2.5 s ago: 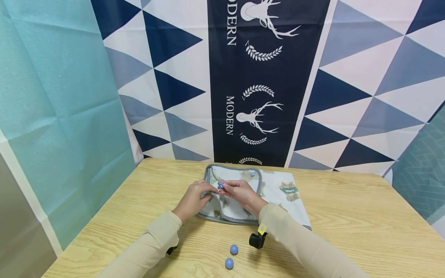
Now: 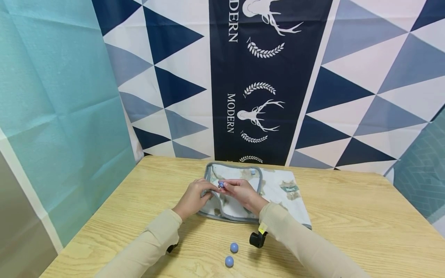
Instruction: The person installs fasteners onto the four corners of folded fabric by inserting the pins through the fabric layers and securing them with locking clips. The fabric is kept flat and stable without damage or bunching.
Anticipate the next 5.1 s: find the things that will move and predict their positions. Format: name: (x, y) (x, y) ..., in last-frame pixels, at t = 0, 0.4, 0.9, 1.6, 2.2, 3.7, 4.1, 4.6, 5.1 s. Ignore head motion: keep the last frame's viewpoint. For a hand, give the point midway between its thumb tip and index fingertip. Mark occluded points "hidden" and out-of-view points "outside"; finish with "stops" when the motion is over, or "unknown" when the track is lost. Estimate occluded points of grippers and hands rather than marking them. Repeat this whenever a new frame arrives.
left hand: (224, 193) (224, 192) (224, 191) (222, 188) (203, 204) (183, 224) (189, 218) (199, 211) (211, 199)
right hand: (229, 183) (229, 184) (227, 184) (223, 192) (242, 179) (245, 179) (220, 203) (218, 209) (226, 187)

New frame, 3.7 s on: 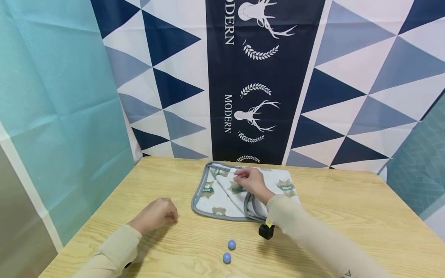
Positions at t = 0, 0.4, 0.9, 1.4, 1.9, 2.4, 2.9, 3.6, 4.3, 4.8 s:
round blue fastener: (232, 245) (232, 245) (232, 245) (232, 245) (232, 245) (232, 245) (232, 245) (231, 244) (224, 184) (220, 180)
left hand: (182, 222) (187, 215) (197, 209) (209, 197) (214, 191) (214, 183) (217, 187) (217, 188) (217, 188) (218, 185)
right hand: (242, 178) (218, 201) (215, 207) (224, 186) (226, 183) (224, 185) (225, 188) (235, 246) (230, 186) (227, 179)

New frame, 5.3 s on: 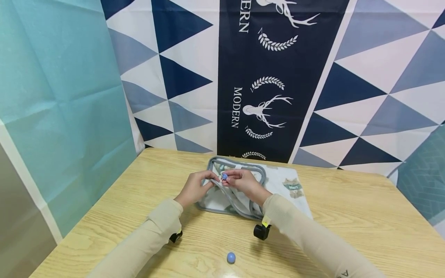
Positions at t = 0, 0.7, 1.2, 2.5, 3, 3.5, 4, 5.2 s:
left hand: (225, 182) (224, 182) (224, 183) (186, 214) (181, 225) (186, 227) (200, 214) (220, 185)
right hand: (232, 177) (230, 180) (226, 187) (263, 170) (226, 190) (213, 215) (218, 199) (226, 185)

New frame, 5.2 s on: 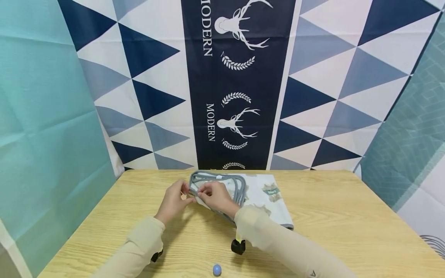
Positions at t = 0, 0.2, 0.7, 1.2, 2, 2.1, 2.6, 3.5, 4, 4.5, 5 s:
round blue fastener: (217, 269) (217, 269) (217, 269) (213, 257) (205, 189) (204, 189) (203, 188) (201, 190) (199, 192) (195, 200) (191, 208)
left hand: (200, 195) (201, 193) (200, 198) (200, 200) (202, 198) (202, 197) (203, 196) (199, 192) (200, 194) (197, 201) (191, 212)
right hand: (205, 195) (205, 196) (212, 241) (216, 258) (211, 189) (211, 189) (210, 189) (207, 192) (207, 189) (268, 190) (275, 203)

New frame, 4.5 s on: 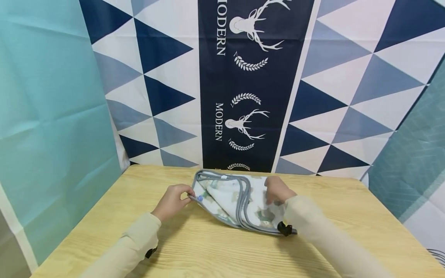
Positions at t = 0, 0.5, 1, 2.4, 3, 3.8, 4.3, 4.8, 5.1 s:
round blue fastener: (200, 198) (196, 206) (199, 212) stops
left hand: (202, 199) (196, 210) (211, 202) (234, 184) (196, 207) (246, 182) (251, 181) (239, 187) (224, 193)
right hand: (273, 193) (280, 206) stops

